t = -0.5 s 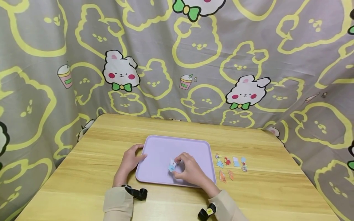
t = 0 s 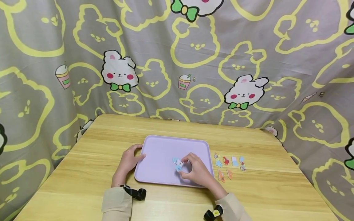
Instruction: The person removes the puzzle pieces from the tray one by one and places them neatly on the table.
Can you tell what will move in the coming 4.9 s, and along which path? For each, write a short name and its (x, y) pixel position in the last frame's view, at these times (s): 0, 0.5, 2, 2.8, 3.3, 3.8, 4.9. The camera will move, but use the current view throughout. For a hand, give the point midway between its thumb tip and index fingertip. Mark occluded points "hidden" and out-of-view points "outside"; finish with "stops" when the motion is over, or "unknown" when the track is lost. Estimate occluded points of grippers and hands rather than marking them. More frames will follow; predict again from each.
white and blue puzzle piece: (179, 166) (189, 167) (217, 172) (229, 174) (236, 175) stops
right hand: (181, 170) (191, 171) (219, 175) (231, 178) (237, 179) (240, 179) (236, 178)

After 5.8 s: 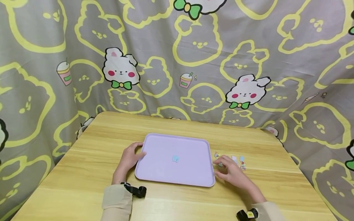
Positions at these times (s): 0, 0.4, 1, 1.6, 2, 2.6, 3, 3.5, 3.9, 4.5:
right hand: (215, 170) (201, 168) (185, 167) (180, 164) (175, 162) (170, 164) (170, 165) (168, 164) (170, 164) (177, 165)

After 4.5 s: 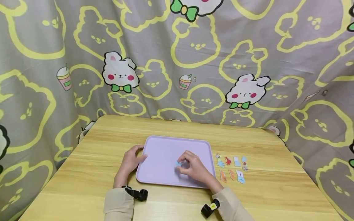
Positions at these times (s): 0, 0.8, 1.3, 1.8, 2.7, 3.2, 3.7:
small light blue puzzle piece: (178, 165) (192, 165) (203, 166) (212, 168) (228, 171) (237, 172) (244, 174)
right hand: (177, 167) (191, 168) (203, 169) (213, 170) (229, 173) (238, 176) (244, 177)

